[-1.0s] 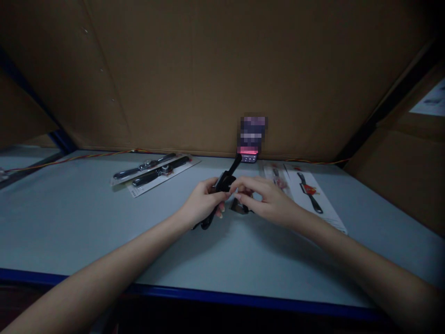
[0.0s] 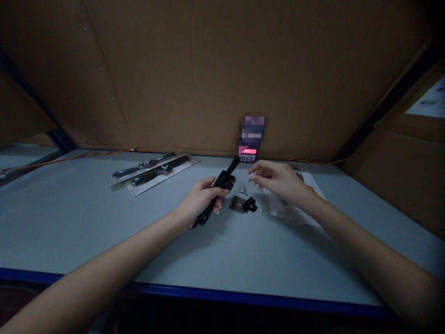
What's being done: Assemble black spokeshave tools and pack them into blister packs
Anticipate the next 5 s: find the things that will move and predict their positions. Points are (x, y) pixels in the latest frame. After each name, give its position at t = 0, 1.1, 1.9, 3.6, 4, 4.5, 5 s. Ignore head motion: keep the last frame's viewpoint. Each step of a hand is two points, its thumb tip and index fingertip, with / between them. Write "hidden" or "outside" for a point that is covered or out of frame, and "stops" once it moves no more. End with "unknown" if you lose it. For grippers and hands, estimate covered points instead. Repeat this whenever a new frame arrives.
black spokeshave: (220, 186) (225, 185) (206, 180) (200, 195) stops
black spokeshave: (145, 166) (145, 166) (145, 166) (144, 165) (148, 162) (184, 147) (215, 181)
printed backing card: (143, 170) (143, 170) (143, 170) (144, 167) (150, 163) (192, 158) (216, 187)
clear plastic blister shell: (144, 168) (144, 168) (144, 168) (144, 166) (149, 162) (189, 156) (211, 186)
black cap plate with blade: (229, 183) (240, 184) (241, 196) stops
left hand: (230, 192)/(227, 192) (237, 193)/(231, 179) (215, 185)/(211, 180) (158, 174)/(144, 171) (143, 166)/(146, 158) (172, 162)/(189, 144) (211, 198)/(220, 164)
right hand: (249, 178)/(248, 178) (239, 186)/(254, 198) (240, 198)/(258, 207) (245, 181)/(255, 193) (246, 181)/(255, 193) (248, 169)/(234, 171) (263, 168)/(255, 169)

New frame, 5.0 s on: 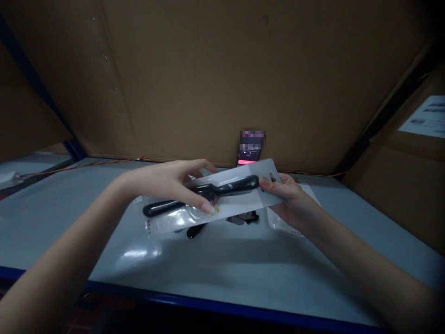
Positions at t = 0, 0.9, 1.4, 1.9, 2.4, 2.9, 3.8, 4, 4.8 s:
black spokeshave: (204, 194) (205, 215) (206, 215) (202, 200) (205, 205) (199, 197) (209, 200) (214, 200) (216, 201)
printed backing card: (211, 198) (260, 184) (281, 161) (326, 209) (304, 211) stops
clear plastic blister shell: (207, 197) (204, 218) (204, 219) (198, 208) (200, 212) (279, 191) (267, 196) stops
small silver thumb screw: hidden hidden hidden hidden hidden (206, 195) (220, 200) (226, 199) (229, 203)
black cap plate with blade: hidden hidden hidden hidden hidden (203, 197) (217, 200) (218, 200) (224, 201)
left hand: (208, 208)/(219, 176) (220, 221)/(232, 237) (224, 216)/(230, 229) (216, 185)/(224, 196) (223, 189)/(226, 198) (210, 183)/(212, 189) (216, 201)/(225, 188) (223, 209)/(228, 186) (231, 218)/(231, 189)
right hand: (256, 181)/(250, 181) (299, 146)/(289, 158) (303, 153)/(300, 149) (311, 183)/(316, 183) (232, 183)/(233, 195) (281, 168)/(290, 178) (239, 187)/(245, 194) (229, 199)/(236, 204) (237, 203)/(238, 203)

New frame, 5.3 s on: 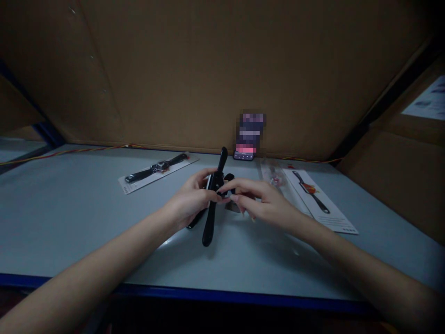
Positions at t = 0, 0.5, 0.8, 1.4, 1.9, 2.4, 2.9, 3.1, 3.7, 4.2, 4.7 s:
black spokeshave: (216, 188) (215, 188) (215, 188) (216, 191) (215, 190) (215, 191) (218, 194) (218, 194) (216, 193) (216, 193) (219, 197)
left hand: (227, 201)/(225, 173) (224, 201)/(224, 173) (224, 201)/(223, 173) (223, 204)/(225, 175) (222, 202)/(223, 175) (224, 202)/(225, 177) (225, 207)/(226, 179) (226, 206)/(227, 179) (226, 204)/(225, 179) (224, 205)/(226, 179) (226, 209)/(229, 182)
right hand: (234, 197)/(220, 193) (239, 197)/(222, 197) (240, 196)/(220, 190) (240, 196)/(221, 192) (243, 193)/(227, 194) (243, 193)/(221, 191) (238, 200)/(227, 202) (238, 201)/(230, 204) (240, 196)/(230, 198) (232, 201)/(225, 200) (229, 202)/(226, 202)

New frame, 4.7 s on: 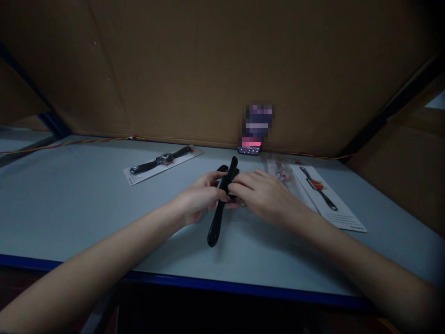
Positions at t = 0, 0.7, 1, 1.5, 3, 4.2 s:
black spokeshave: (224, 190) (219, 188) (217, 186) (225, 187) (206, 171) (189, 177)
black cap plate with blade: hidden (226, 187) (224, 185) (232, 185) (249, 181) (250, 182)
left hand: (231, 202)/(235, 176) (225, 196)/(230, 174) (224, 193)/(228, 173) (236, 194)/(233, 167) (217, 172)/(215, 162) (202, 172)/(193, 171)
right hand: (234, 196)/(231, 196) (254, 175)/(254, 176) (255, 180)/(258, 182) (232, 185)/(241, 186) (252, 180)/(265, 185) (253, 176)/(261, 180)

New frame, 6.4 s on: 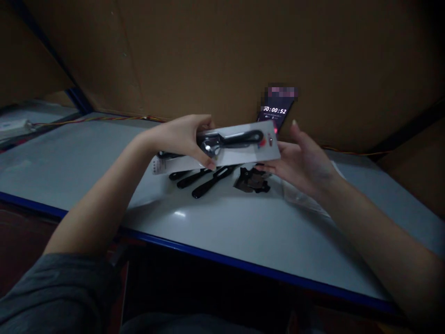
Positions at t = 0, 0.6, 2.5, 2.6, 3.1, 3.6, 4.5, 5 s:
black spokeshave: (210, 145) (216, 158) (223, 147) (225, 150) (233, 165) (255, 158) (299, 136) (311, 127)
printed backing card: (218, 150) (234, 159) (346, 194) stops
clear plastic blister shell: (214, 148) (218, 159) (217, 151) (219, 154) (222, 169) (215, 166) (216, 151) (310, 179)
left hand: (210, 155)/(207, 135) (209, 178)/(216, 158) (215, 161)/(220, 155) (217, 165)/(222, 159) (224, 174)/(233, 169) (225, 172)/(237, 164) (221, 143)/(215, 137) (308, 154)/(302, 154)
right hand: (283, 130)/(252, 145) (274, 141)/(269, 145) unknown

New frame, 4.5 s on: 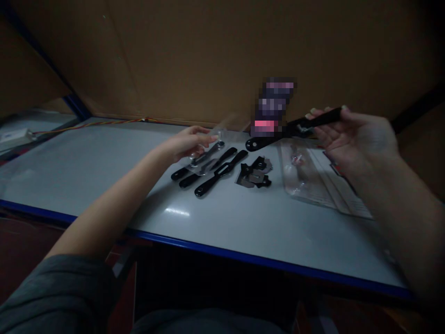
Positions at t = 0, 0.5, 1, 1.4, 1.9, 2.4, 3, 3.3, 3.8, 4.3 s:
black spokeshave: (296, 128) (307, 118) (297, 128) (260, 147) (242, 145) (249, 149) (238, 148) stops
clear plastic blister shell: (214, 147) (307, 169) (295, 150) stops
left hand: (219, 140)/(213, 133) (307, 146)/(301, 145) unknown
right hand: (340, 110)/(332, 111) (359, 101)/(348, 96) (346, 103)/(336, 104) (302, 119)/(295, 120) (244, 152)/(247, 165) (253, 154)/(256, 153) (257, 161)/(248, 162) (262, 158)/(256, 156) (260, 157)/(251, 147) (254, 163)/(240, 159)

